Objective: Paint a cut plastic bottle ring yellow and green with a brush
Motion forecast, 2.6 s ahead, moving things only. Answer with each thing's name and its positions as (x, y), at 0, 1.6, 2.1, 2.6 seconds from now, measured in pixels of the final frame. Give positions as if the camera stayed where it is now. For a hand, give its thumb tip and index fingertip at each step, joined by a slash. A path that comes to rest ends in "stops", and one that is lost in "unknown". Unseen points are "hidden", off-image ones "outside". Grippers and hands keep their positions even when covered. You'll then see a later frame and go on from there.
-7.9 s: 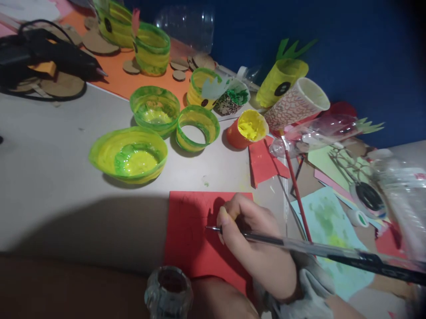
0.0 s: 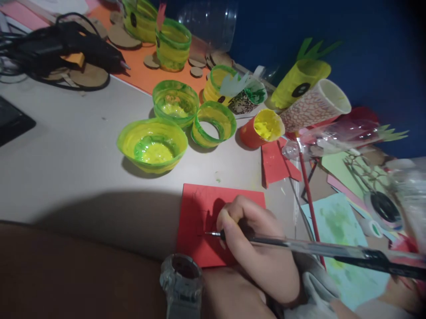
black and clear pen: (316, 249) (309, 255) (324, 254) (344, 210)
right hand: (221, 218)/(235, 239) (210, 216)/(226, 229) (218, 211)/(231, 228) (256, 184)/(261, 208)

